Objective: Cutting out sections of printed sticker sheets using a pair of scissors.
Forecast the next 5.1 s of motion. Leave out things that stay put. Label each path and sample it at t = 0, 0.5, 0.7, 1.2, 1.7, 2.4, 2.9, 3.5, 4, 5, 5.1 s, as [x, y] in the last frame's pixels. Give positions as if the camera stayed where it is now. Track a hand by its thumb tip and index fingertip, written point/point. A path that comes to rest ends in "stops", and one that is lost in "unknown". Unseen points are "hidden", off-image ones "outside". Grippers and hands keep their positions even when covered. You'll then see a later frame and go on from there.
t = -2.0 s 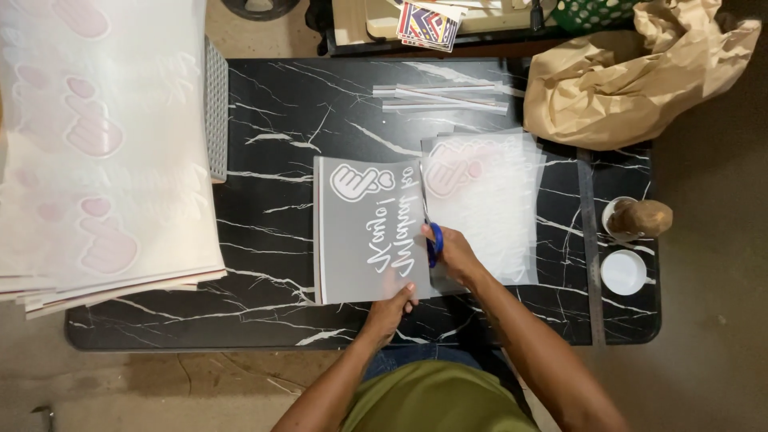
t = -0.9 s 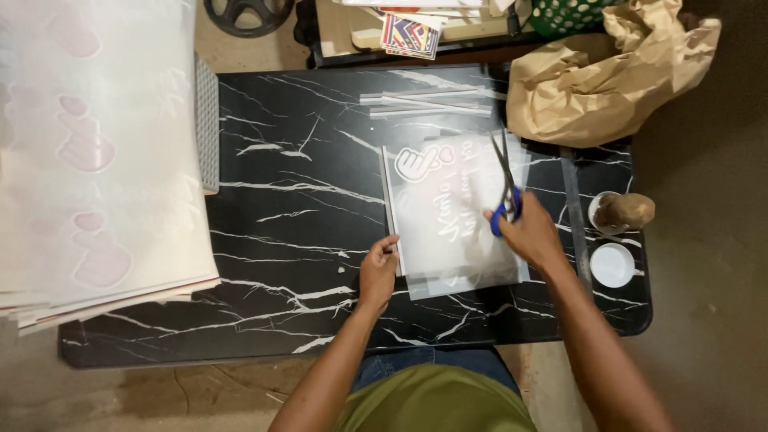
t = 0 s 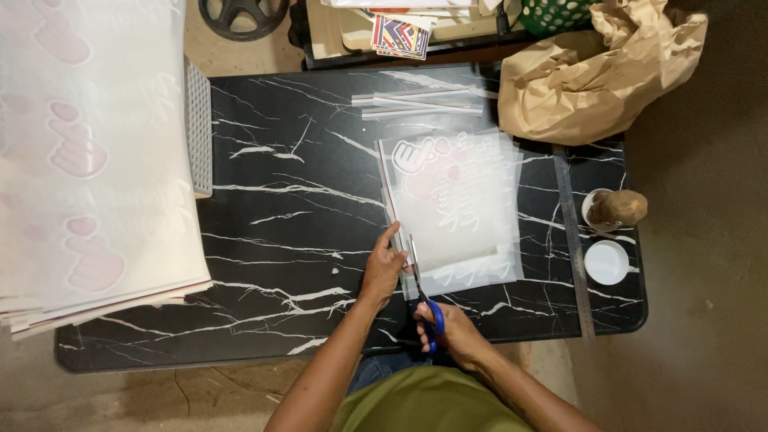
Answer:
blue-handled scissors: [424, 302] [422, 289] [422, 291] [421, 287] [423, 272] [419, 263] [420, 246] [433, 200] [460, 89] [475, 181] [474, 188]
translucent sticker sheet with one design: [444, 202] [448, 209] [446, 207] [452, 211] [458, 217] [460, 218] [465, 218] [471, 213] [455, 210] stops
narrow sticker sheet edge strip: hidden hidden hidden hidden [402, 233] [403, 238] [405, 238] [405, 257] [396, 124] [415, 88] [415, 88]
long translucent sticker sheet with repeated designs: [96, 144] [96, 144] [96, 144] [96, 144] [96, 144] [96, 144] [96, 144] [96, 144] [96, 144] [81, 132] [81, 130]
left hand: [408, 253]/[399, 223] [411, 263]/[401, 232] [410, 266]/[402, 235] [406, 252]/[399, 222] [410, 262]/[406, 232] [414, 266]/[409, 238] [412, 273]/[409, 242] [395, 289]/[407, 258] [341, 222]/[339, 203] [160, 144]/[153, 148] [165, 144]/[149, 151]
right hand: [422, 305]/[418, 320] [419, 290]/[416, 305] [414, 295]/[418, 307] [417, 290]/[414, 303] [417, 276]/[414, 290] [414, 262]/[411, 275] [412, 244]/[409, 255] [418, 211]/[421, 213] [451, 103]/[445, 93] [460, 194]/[466, 188] [457, 200]/[464, 194]

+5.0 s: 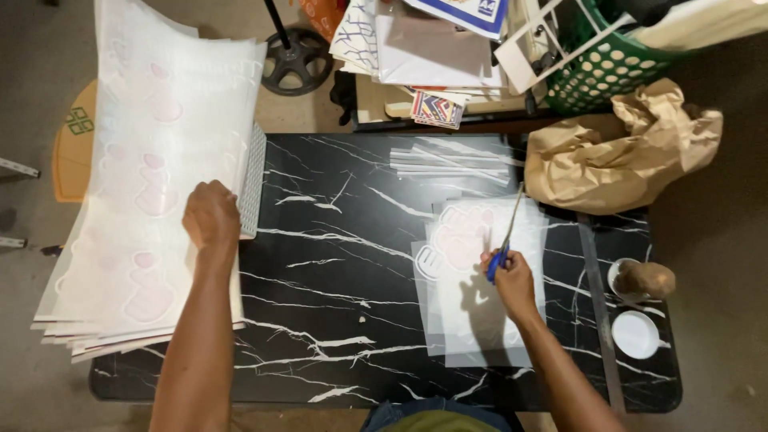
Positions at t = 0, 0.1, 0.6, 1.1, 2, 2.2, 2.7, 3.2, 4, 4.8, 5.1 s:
blue-handled scissors: [504, 247] [503, 254] [495, 252] [540, 281] [572, 267] [520, 347] [450, 345] [453, 342] [450, 317] [446, 279] [446, 273]
long translucent sticker sheet with repeated designs: [172, 182] [173, 182] [331, 187] [399, 264] [394, 257] [396, 253] [395, 255] [397, 258] [394, 274] [368, 276] [354, 275]
left hand: [230, 195]/[224, 199] [235, 196]/[221, 201] [385, 264]/[396, 251] [363, 314]/[373, 301] [422, 294]/[426, 291] [430, 288]/[430, 282] [432, 291]/[426, 277] [432, 297]/[431, 298] [434, 316]/[429, 302] [435, 326]/[426, 303] [433, 325]/[422, 302]
right hand: [490, 259]/[495, 253] [486, 264]/[493, 258] [495, 252]/[477, 262] [540, 276]/[526, 289] [547, 280]/[562, 281] [517, 348]/[509, 355] [446, 347]/[439, 361] [447, 343]/[447, 358] [443, 317]/[438, 331] [441, 278]/[442, 296] [437, 271]/[440, 287]

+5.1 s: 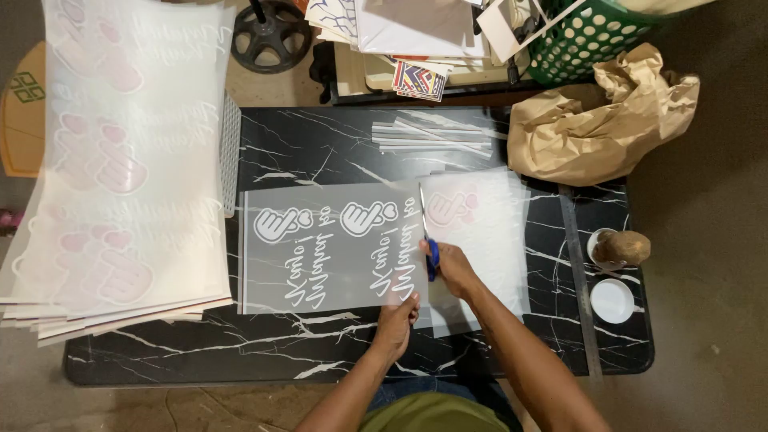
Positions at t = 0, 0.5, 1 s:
blue-handled scissors: [430, 242] [427, 228] [502, 251]
long translucent sticker sheet with repeated designs: [336, 247] [334, 244] [397, 219]
left hand: [418, 295]/[406, 273] [405, 291]/[401, 276] [395, 261]/[394, 258]
right hand: [421, 241]/[424, 257] [417, 242]/[421, 240] [489, 260]/[498, 265]

